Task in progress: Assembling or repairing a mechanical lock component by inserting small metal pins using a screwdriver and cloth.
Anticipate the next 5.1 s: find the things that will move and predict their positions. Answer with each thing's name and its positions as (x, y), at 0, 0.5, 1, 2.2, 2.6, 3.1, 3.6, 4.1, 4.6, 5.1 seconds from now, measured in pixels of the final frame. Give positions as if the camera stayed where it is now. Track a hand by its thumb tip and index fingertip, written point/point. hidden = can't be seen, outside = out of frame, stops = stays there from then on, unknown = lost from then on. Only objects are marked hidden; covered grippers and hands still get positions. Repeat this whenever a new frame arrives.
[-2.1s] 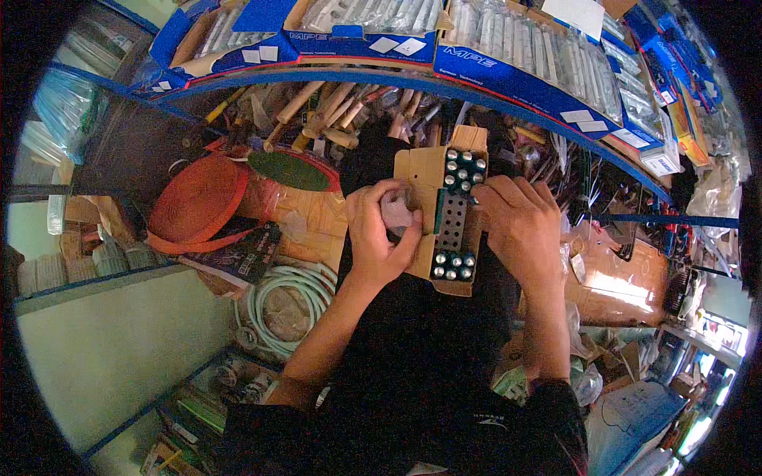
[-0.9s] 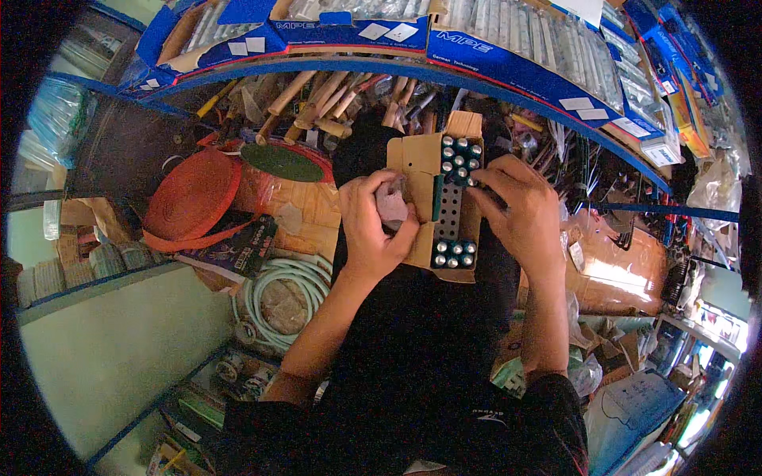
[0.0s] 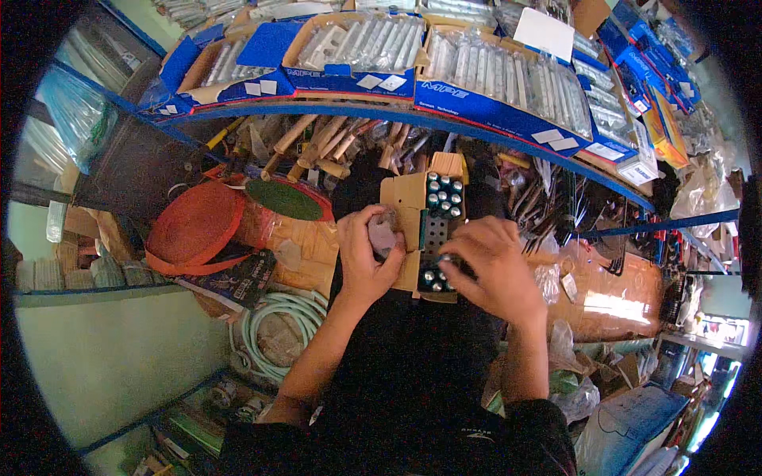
grey-pink cloth: (381, 234) (379, 234) (372, 218) (444, 239) (454, 231) (495, 224) (440, 243) (461, 266) (506, 266) (511, 266)
blue tester screwdriver: (443, 261) (525, 209) (408, 267) (462, 262) (446, 220) (380, 229) (434, 224) (494, 259) (487, 297) (488, 294)
left hand: (398, 237)/(381, 207) (371, 235)/(371, 194) (339, 228)/(365, 179) (429, 261)/(424, 226) (419, 275)/(373, 233) (356, 243)/(368, 226) (410, 255)/(415, 240) (441, 294)/(452, 285) (470, 304)/(471, 295) (462, 311)/(463, 305)
right hand: (451, 267)/(454, 253) (536, 249)/(537, 233) (421, 287)/(418, 257) (442, 300)/(438, 276) (436, 270)/(439, 252) (492, 273)/(472, 236) (442, 262)/(463, 213) (478, 257)/(455, 256) (550, 262)/(506, 253) (530, 240)/(523, 265)

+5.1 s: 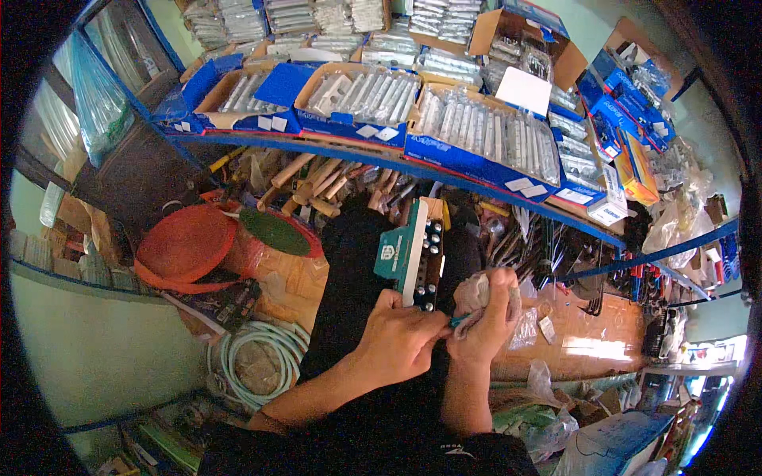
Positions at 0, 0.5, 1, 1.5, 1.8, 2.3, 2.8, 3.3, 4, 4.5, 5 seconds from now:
grey-pink cloth: (479, 297) (484, 312) (447, 304) (485, 290) (442, 295) (469, 340) (501, 310) (464, 292) (455, 275) hidden hidden
small cardboard box of tester screwdrivers: (418, 258) (418, 258) (418, 258) (418, 258) (418, 258) (418, 258) (414, 268) (411, 271) (409, 275) (409, 276) (420, 272)
blue tester screwdriver: (458, 321) (442, 328) (431, 324) (447, 316) (439, 304) (432, 318) (476, 266) (435, 257) (426, 260) (419, 253) hidden
left hand: (436, 338)/(437, 332) (421, 336)/(425, 329) (413, 332)/(412, 330) (413, 330)/(414, 324) (404, 323)/(411, 314) (401, 322)/(404, 313) (398, 278)/(392, 274) (400, 276)/(390, 274) (396, 288)/(390, 279) (399, 284)/(392, 279) (411, 282)/(401, 279)
right hand: (495, 275)/(490, 297) (469, 288)/(497, 304) (439, 303)/(449, 304) (533, 280)/(507, 293) (492, 287)/(478, 297) (454, 308)/(451, 304) (497, 276)/(502, 263) (448, 257)/(454, 249) (429, 264)/(440, 254) (421, 270)/(426, 253) (418, 264)/(425, 253)

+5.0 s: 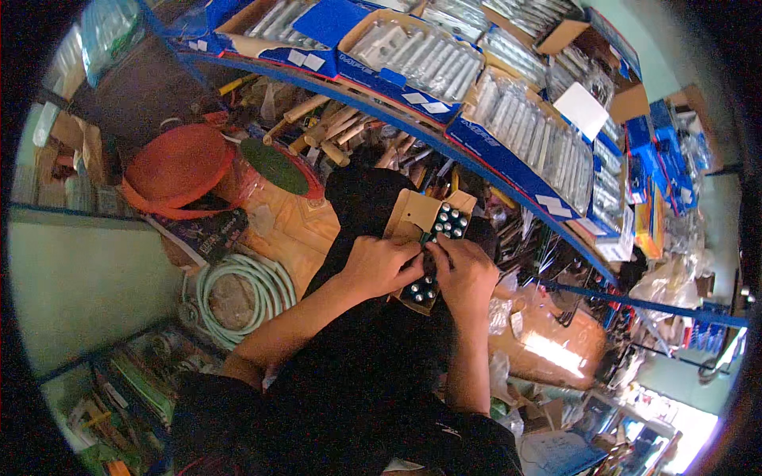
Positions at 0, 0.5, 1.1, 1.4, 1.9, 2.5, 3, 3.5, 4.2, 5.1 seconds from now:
grey-pink cloth: hidden hidden hidden hidden hidden hidden (528, 327) (479, 362) (507, 307) (496, 281)
small cardboard box of tester screwdrivers: (431, 255) (423, 253) (417, 262) (425, 264) (447, 260) (438, 262) (433, 252) (437, 242) stops
blue tester screwdriver: hidden hidden hidden hidden hidden (435, 287) (497, 298) (483, 317) (464, 316) (516, 275)
left hand: (419, 262)/(409, 255) (411, 263)/(401, 258) (405, 268)/(396, 262) (413, 269)/(400, 266) (433, 268)/(425, 263) (426, 269)/(416, 266) (420, 277)/(423, 256) (417, 312)/(416, 284) (449, 304)/(447, 293) (471, 288)/(476, 290)
right hand: (432, 247)/(442, 237) (427, 247)/(432, 238) (433, 292)/(448, 275) (445, 303)/(456, 301) (469, 284)/(474, 291) (432, 291)/(444, 283) (510, 303)/(518, 317) (514, 338)/(506, 337) (550, 300)/(542, 281) (521, 267)/(482, 274)

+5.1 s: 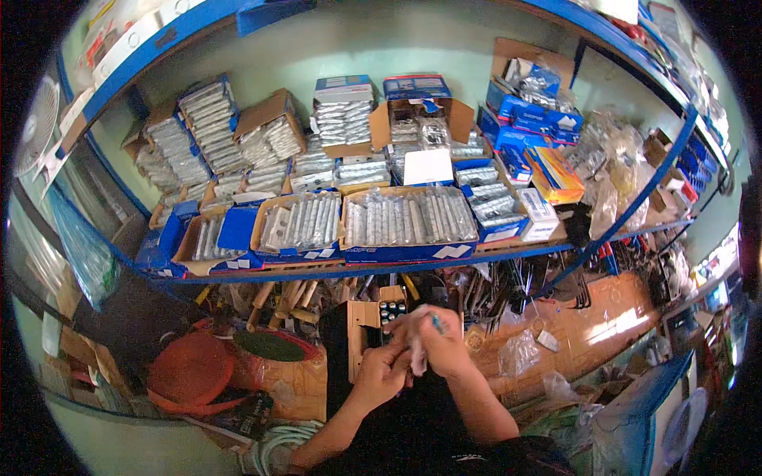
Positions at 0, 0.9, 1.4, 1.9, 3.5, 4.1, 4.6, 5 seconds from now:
grey-pink cloth: (414, 337) (385, 301) (386, 319) (386, 336) (366, 342) (369, 344) stops
small cardboard box of tester screwdrivers: (383, 332) (383, 332) (383, 332) (383, 332) (397, 348) stops
blue tester screwdriver: (433, 324) (366, 294) (416, 323) (393, 327) (428, 343) (417, 341) (403, 337) (395, 337)
left hand: (411, 352)/(418, 351) (370, 310)/(382, 307) (395, 326)/(391, 304) (368, 340)/(370, 307) (385, 358)/(352, 324) (386, 368)/(362, 326) stops
right hand: (421, 318)/(407, 339) (384, 310)/(393, 288) (430, 324)/(429, 313) (415, 352)/(410, 341) (448, 352)/(450, 341) (432, 346)/(432, 331) (417, 345)/(412, 330) (418, 350)/(403, 335)

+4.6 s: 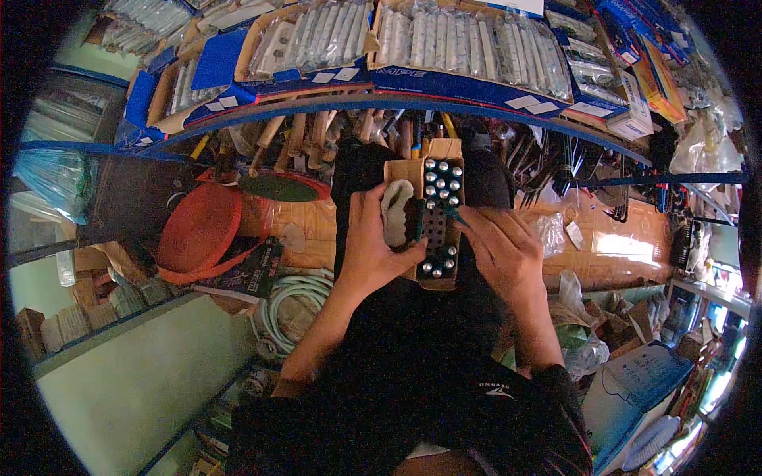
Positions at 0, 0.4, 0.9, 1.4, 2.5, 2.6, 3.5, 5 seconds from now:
grey-pink cloth: (396, 212) (400, 212) (400, 211) (395, 212) (399, 216) (402, 217) (430, 164) (372, 180)
blue tester screwdriver: (451, 213) (437, 206) hidden hidden hidden hidden hidden hidden
blue tester screwdriver: (451, 251) (451, 251) (450, 251) (448, 251) (461, 247) (464, 248) (444, 200) (395, 217)
left hand: (421, 242)/(389, 185) (419, 245)/(391, 187) (420, 243)/(392, 186) (417, 240)/(387, 187) (429, 243)/(401, 192) (431, 242)/(399, 191) (380, 157)/(414, 122) (340, 152)/(366, 150)
right hand: (468, 228)/(467, 208) (464, 230)/(449, 207) (452, 223)/(447, 210) (445, 256)/(453, 244) (466, 255)/(468, 237) (467, 254)/(470, 242) (486, 230)/(484, 219) (418, 260)/(422, 240)

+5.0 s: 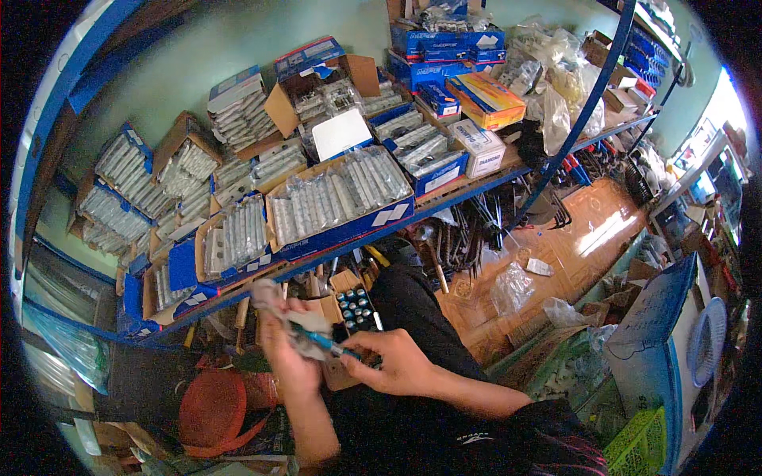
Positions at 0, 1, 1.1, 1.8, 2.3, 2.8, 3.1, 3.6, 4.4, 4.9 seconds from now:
grey-pink cloth: (298, 324) (359, 307) (374, 296) (372, 310) (367, 312) (354, 329) (356, 329) (400, 289) (315, 337) (292, 333)
blue tester screwdriver: (319, 340) (334, 334) (337, 339) (363, 305) hidden hidden hidden (385, 351) (348, 332) (375, 313)
left hand: (271, 313)/(288, 307) (328, 337)/(330, 325) (328, 342)/(328, 332) (356, 331)/(352, 314) (367, 338)/(364, 328) (365, 344)/(374, 345) (360, 345)/(364, 339) (373, 355)/(381, 346) (345, 344)/(330, 321) (340, 339)/(305, 315)
right hand: (348, 362)/(348, 348) (354, 337)/(356, 336) (364, 320)/(358, 320) (360, 317)/(381, 265) (359, 311)/(366, 284) (357, 308)/(346, 308) (353, 320)/(342, 324) (408, 258)/(388, 270) (360, 328)/(360, 314) (394, 300)/(388, 288)

